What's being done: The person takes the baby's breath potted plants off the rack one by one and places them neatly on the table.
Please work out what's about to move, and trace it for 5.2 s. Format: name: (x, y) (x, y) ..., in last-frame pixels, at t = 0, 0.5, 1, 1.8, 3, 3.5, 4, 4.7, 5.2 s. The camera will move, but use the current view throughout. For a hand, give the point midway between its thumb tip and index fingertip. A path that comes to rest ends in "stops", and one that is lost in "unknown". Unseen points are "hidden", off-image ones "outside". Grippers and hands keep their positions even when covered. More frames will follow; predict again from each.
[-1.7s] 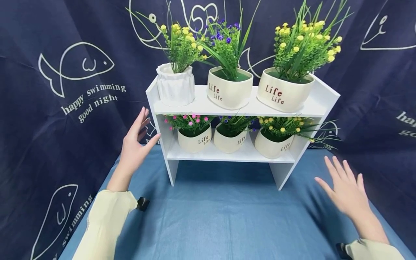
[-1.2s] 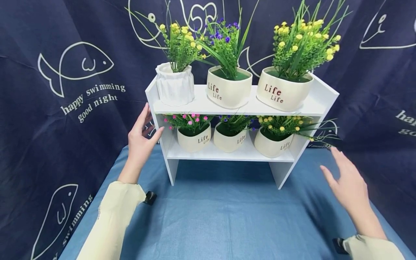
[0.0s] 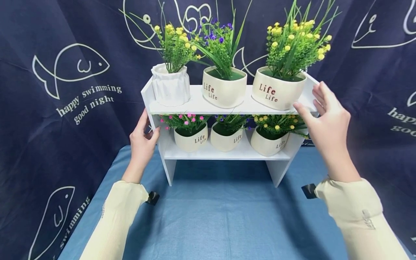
yellow flowers in cream oval "Life" pot: (280, 79) (280, 79) (281, 79) (287, 82) (315, 96) (323, 103) (310, 131) (288, 156) (280, 162)
right hand: (313, 91) (296, 83) (289, 83) (298, 84) (322, 103) (331, 113) (320, 139) (300, 167) (292, 173)

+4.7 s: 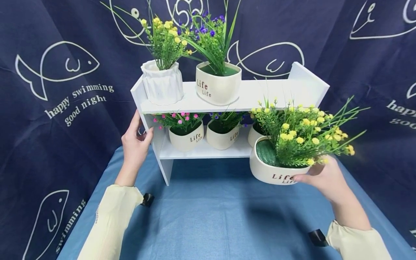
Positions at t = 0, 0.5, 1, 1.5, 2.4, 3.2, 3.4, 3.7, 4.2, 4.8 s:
yellow flowers in cream oval "Life" pot: (286, 153) (277, 160) (271, 166) (261, 173) (244, 179) (219, 183) (213, 185) (203, 188) (190, 193) (184, 196)
right hand: (298, 165) (290, 171) (284, 175) (275, 177) (257, 182) (230, 186) (224, 188) (215, 188) (204, 191) (195, 194)

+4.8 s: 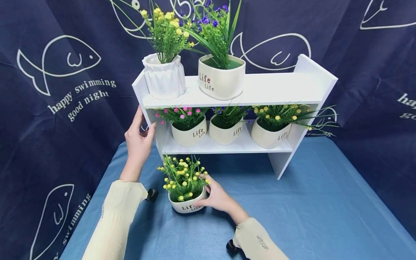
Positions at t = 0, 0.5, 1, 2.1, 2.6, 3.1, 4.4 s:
right hand: (198, 190) (196, 194) (194, 195) (224, 147) (240, 119) (246, 93) (235, 77)

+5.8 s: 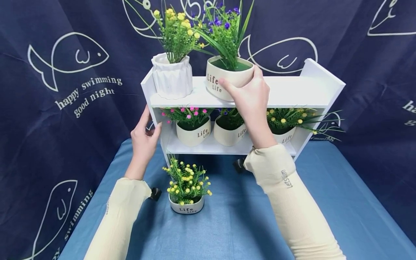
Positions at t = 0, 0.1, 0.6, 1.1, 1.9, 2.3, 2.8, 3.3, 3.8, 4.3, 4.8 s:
purple flowers in cream oval "Life" pot: (229, 69) (230, 70) (233, 71) (242, 72) (261, 83) (265, 89) (264, 97) (260, 108) (252, 121) (248, 135) (242, 153)
right hand: (238, 71) (237, 71) (241, 72) (249, 75) (269, 84) (273, 91) (275, 102) (272, 112) (267, 129) (266, 142) (258, 151)

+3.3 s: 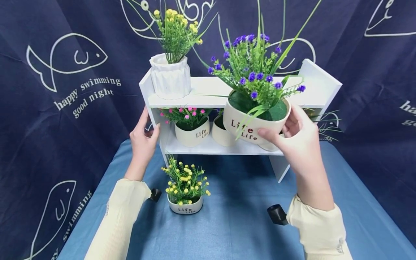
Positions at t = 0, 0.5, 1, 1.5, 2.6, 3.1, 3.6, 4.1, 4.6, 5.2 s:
purple flowers in cream oval "Life" pot: (257, 108) (250, 121) (246, 135) (240, 153) (238, 168) (235, 173) (233, 177) (230, 181) (227, 185) (224, 190)
right hand: (270, 112) (264, 129) (264, 142) (256, 151) (253, 168) (249, 172) (247, 175) (245, 179) (241, 184) (237, 188)

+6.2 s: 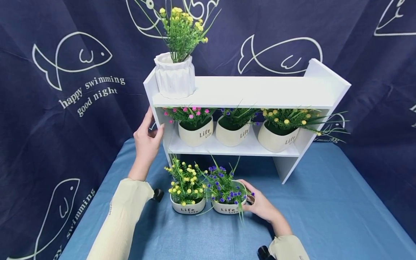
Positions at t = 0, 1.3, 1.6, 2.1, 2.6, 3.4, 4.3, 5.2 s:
right hand: (242, 194) (244, 196) (245, 194) (255, 177) (248, 138) (222, 90) (198, 69) (182, 61)

